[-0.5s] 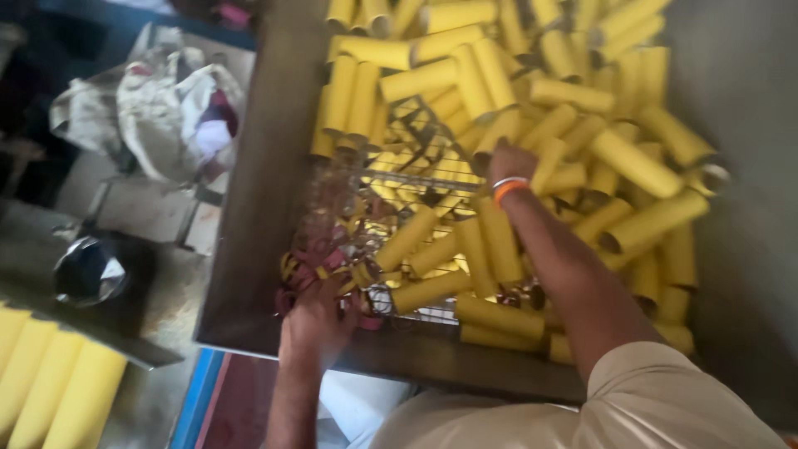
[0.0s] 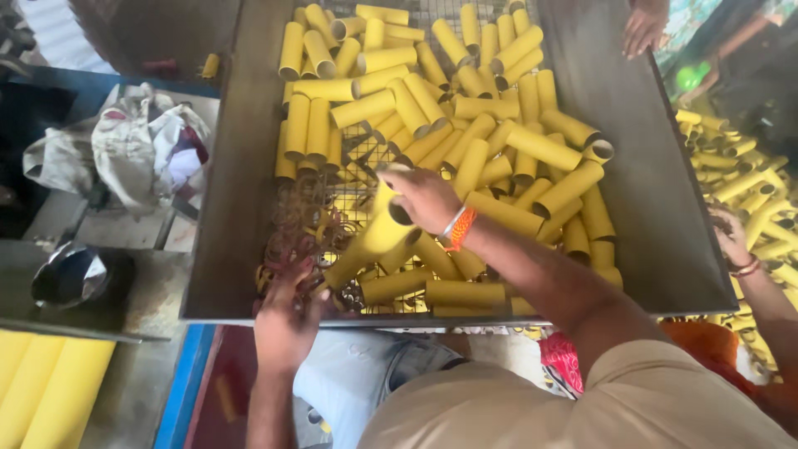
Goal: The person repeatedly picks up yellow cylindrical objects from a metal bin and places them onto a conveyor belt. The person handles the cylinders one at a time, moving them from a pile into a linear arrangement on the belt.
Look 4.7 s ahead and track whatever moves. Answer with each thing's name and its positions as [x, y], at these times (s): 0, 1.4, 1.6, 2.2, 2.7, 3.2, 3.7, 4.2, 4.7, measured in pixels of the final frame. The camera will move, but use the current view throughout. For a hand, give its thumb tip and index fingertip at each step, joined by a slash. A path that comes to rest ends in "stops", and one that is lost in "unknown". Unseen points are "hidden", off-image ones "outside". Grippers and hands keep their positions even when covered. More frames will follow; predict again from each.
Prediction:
yellow cardboard tube: [388, 200] [9, 394] [9, 394] [9, 394] [9, 394] [9, 394] [9, 394] hidden hidden
yellow cardboard tube: [370, 246] [67, 391] [67, 391] [67, 391] [67, 391] [67, 391] [67, 391] hidden hidden
yellow cardboard tube: [470, 168] [470, 168] [470, 168] [490, 143] [404, 181] [118, 305] [54, 398] [68, 406] [14, 412]
yellow cardboard tube: hidden hidden hidden hidden [424, 198] [182, 324] [109, 394] [116, 402] [52, 420]
yellow cardboard tube: [399, 254] [399, 254] [399, 254] [399, 254] [399, 254] [399, 254] [399, 254] [399, 254] [430, 247]
left hand: [323, 294]/[307, 264] [232, 351]/[165, 303] [347, 297]/[296, 243] [352, 299]/[325, 276] [341, 295]/[319, 274] outside [137, 422]/outside [163, 399]/[59, 381] [324, 287]/[291, 264]
right hand: [396, 197]/[382, 177] [384, 259]/[345, 252] [421, 220]/[418, 198] [452, 172]/[477, 145] [448, 159]/[439, 142] [187, 245]/[155, 225] [125, 325]/[75, 340] [365, 207]/[358, 200] [403, 280]/[383, 274]

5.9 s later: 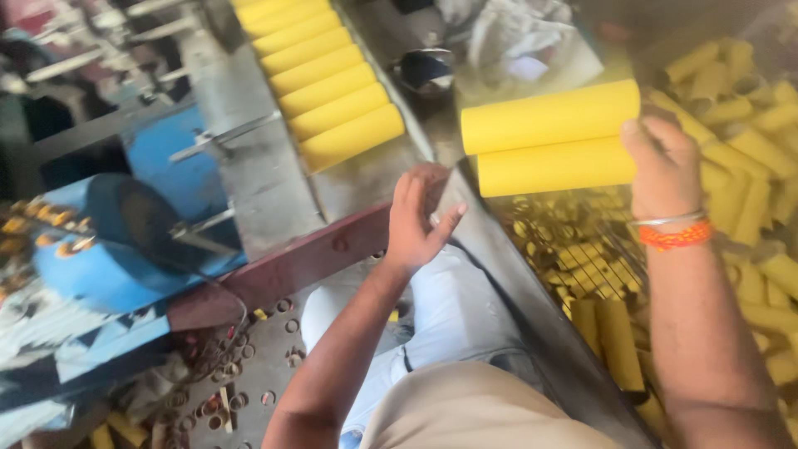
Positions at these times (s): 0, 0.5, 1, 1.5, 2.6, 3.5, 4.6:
yellow cardboard tube: [550, 117] [383, 135] [366, 139] [337, 116] [337, 116] [337, 116] hidden
yellow cardboard tube: [555, 166] [400, 170] [376, 170] [321, 89] [321, 89] [321, 89] hidden
yellow cardboard tube: hidden hidden hidden [601, 364] [545, 137] [385, 147] [385, 147]
yellow cardboard tube: hidden hidden hidden hidden hidden [504, 230] [536, 221]
yellow cardboard tube: hidden hidden hidden hidden hidden [515, 258] [553, 259]
left hand: [460, 208]/[438, 175] [396, 207]/[336, 137] [369, 200]/[347, 130] [533, 244]/[535, 197] [470, 265]/[449, 203] [471, 203]/[478, 175] [527, 233]/[532, 196]
right hand: [627, 129]/[620, 129] [418, 112]/[422, 116] [568, 157]/[571, 150] [577, 313]/[573, 292] [620, 157]/[611, 151] [542, 259]/[552, 233] [570, 221]/[571, 213]

